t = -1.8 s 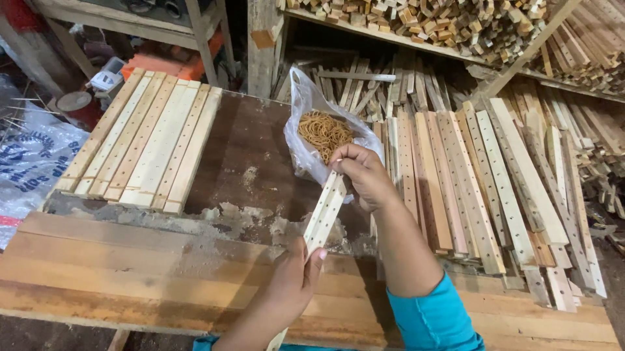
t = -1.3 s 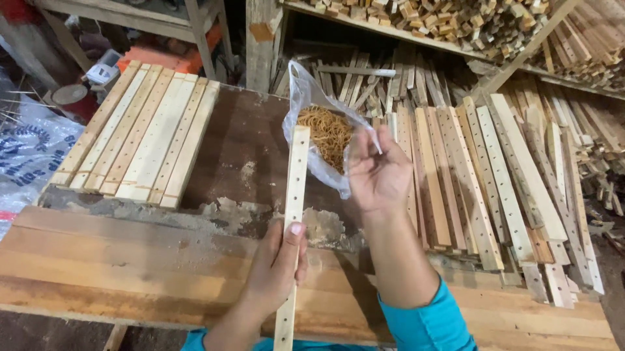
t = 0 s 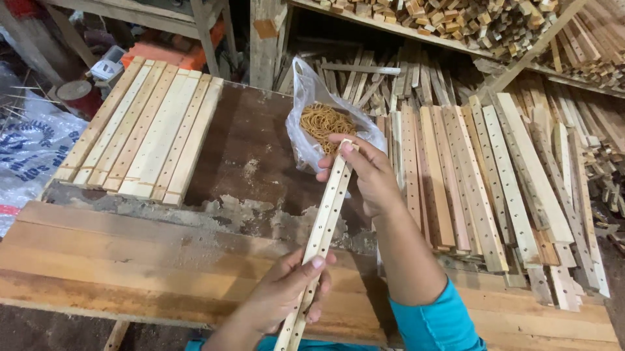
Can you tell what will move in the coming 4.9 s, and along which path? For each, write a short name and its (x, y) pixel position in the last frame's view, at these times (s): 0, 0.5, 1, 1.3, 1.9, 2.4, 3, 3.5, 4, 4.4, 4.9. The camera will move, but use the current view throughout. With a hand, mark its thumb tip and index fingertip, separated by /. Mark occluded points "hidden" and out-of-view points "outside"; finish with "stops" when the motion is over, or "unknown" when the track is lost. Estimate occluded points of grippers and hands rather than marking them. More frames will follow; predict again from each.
pale bundle of drilled wooden slats: (317, 244) (320, 246) (322, 257) (258, 189) (301, 257) (299, 256) (301, 255) (290, 249) (298, 237) (299, 231) (293, 239)
left hand: (323, 259)/(334, 264) (324, 260)/(332, 269) (325, 268)/(336, 271) (135, 199)/(224, 175) (301, 197)/(306, 205) (301, 205)/(314, 213) (306, 207)/(316, 214) (302, 205)/(310, 217) (295, 195)/(317, 200) (306, 197)/(320, 205) (305, 176)/(314, 188)
right hand: (341, 146)/(329, 138) (338, 161)/(332, 136) (363, 159)/(351, 131) (377, 179)/(367, 179) (328, 171)/(329, 176) (331, 131)/(328, 133) (334, 146)/(323, 140) (334, 128)/(329, 126) (325, 147)/(317, 126) (307, 158)/(301, 154) (302, 143)/(302, 142)

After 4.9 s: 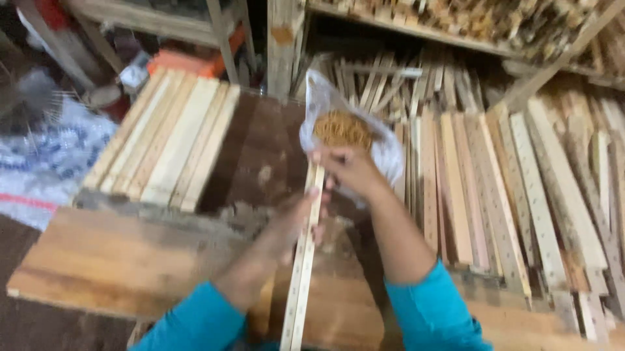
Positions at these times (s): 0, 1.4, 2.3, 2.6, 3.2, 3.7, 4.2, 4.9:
pale bundle of drilled wooden slats: (305, 252) (306, 226) (308, 230) (308, 234) (302, 213) (274, 197) (283, 201) (235, 154)
left hand: (319, 189)/(328, 200) (296, 169)/(319, 183) (307, 181)/(332, 191) (310, 182)/(332, 194) (303, 181)/(318, 193) (262, 167)/(281, 167) (281, 174)/(303, 179) (214, 220)/(204, 202)
right hand: (317, 155)/(317, 153) (342, 147)/(342, 131) (307, 151)/(302, 142) (307, 156)/(303, 160) (299, 181)/(339, 115) (285, 267)/(309, 201) (297, 196)/(313, 141) (247, 110)/(263, 128)

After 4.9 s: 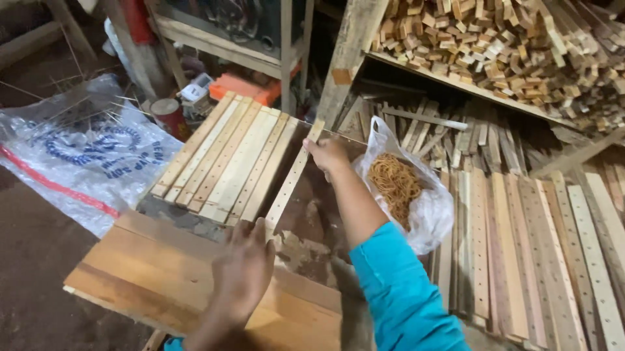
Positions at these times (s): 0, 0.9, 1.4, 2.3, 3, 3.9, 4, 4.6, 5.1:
pale bundle of drilled wooden slats: (292, 180) (284, 168) (281, 174) stops
pinkish bundle of drilled wooden slats: hidden hidden hidden (562, 230) (468, 215) (389, 232) (387, 230) (373, 240) (361, 251)
left hand: (270, 242)/(262, 223) (265, 229)/(254, 219) (444, 304)/(419, 304) (477, 292)/(462, 280) (449, 299)/(446, 285) (393, 215)/(396, 221) (394, 216)/(395, 220) (384, 208)/(387, 221) (369, 211)/(373, 222)
right hand: (304, 139)/(315, 157) (288, 162)/(303, 146) (485, 253)/(508, 228) (544, 310)/(564, 286) (451, 297)/(457, 267) (393, 317)/(379, 281) (382, 322)/(378, 282) (370, 331)/(364, 299) (405, 198)/(394, 194)

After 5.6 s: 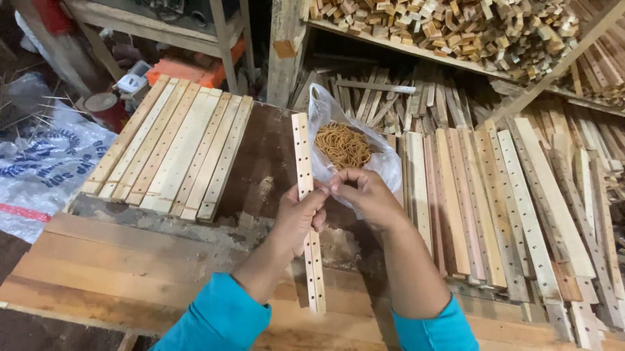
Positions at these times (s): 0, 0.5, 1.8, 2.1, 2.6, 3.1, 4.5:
pinkish bundle of drilled wooden slats: (309, 212) (305, 212) (310, 218) (312, 219) (311, 218) (315, 227) (340, 198)
left hand: (329, 188)/(324, 189) (325, 194)/(321, 193) (310, 174)/(323, 196) (313, 178)/(325, 200) (316, 180)/(325, 202) (322, 184)/(330, 207) (332, 205)/(343, 197)
right hand: (330, 187)/(330, 187) (338, 190)/(336, 195) (388, 118)/(384, 131) (328, 119)/(335, 113) (329, 113)/(334, 114) (319, 125)/(313, 124) (402, 128)/(391, 131)

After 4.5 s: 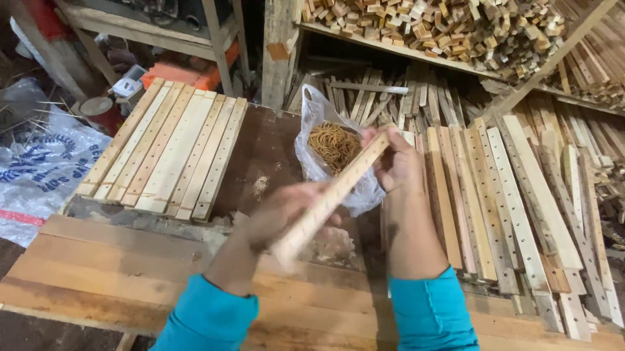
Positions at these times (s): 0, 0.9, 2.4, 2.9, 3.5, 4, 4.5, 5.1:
pinkish bundle of drilled wooden slats: (334, 195) (305, 238) (304, 238) (308, 246) (307, 249) (303, 242) (246, 173) (236, 153)
left hand: (325, 201)/(337, 193) (307, 176)/(312, 176) (304, 175)/(307, 167) (315, 182)/(306, 165) (320, 185)/(320, 176) (309, 177)/(311, 172) (232, 245)/(226, 227) (226, 233)/(223, 217)
right hand: (393, 125)/(382, 129) (342, 159)/(341, 156) (364, 144)/(357, 134) (305, 142)/(305, 134) (303, 147)/(297, 141) (315, 142)/(309, 141) (264, 107)/(271, 109) (244, 125)/(250, 119)

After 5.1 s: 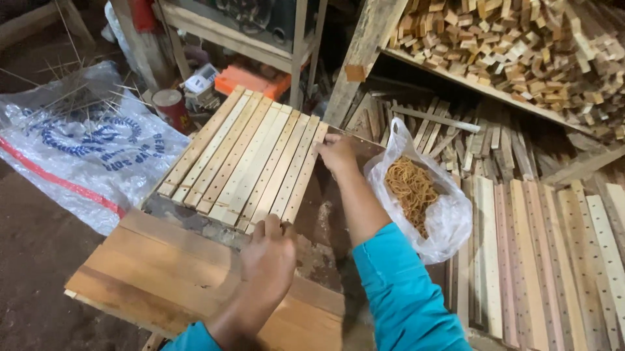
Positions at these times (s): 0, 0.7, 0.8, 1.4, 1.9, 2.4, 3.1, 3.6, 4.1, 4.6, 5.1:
pinkish bundle of drilled wooden slats: (306, 174) (313, 174) (312, 189) stops
whitish pair of drilled wooden slats: hidden hidden hidden (485, 262) (480, 267) (465, 271) (463, 249) (428, 251) (424, 252) (423, 252) (365, 248)
left hand: (284, 254)/(284, 238) (292, 243)/(291, 222) (293, 248)/(289, 216) (470, 311)/(464, 312) (492, 290)/(479, 294) (460, 281)/(461, 276) (467, 280)/(461, 259) (441, 243)/(438, 246) (434, 237)/(435, 234) (436, 242)/(438, 240) (374, 206)/(377, 220)
right hand: (314, 144)/(320, 138) (314, 178)/(318, 157) (343, 206)/(345, 182) (494, 348)/(505, 321) outside outside/(474, 332) outside/(444, 323) outside/(430, 324) outside/(430, 328) outside/(427, 328) (429, 241)/(430, 235)

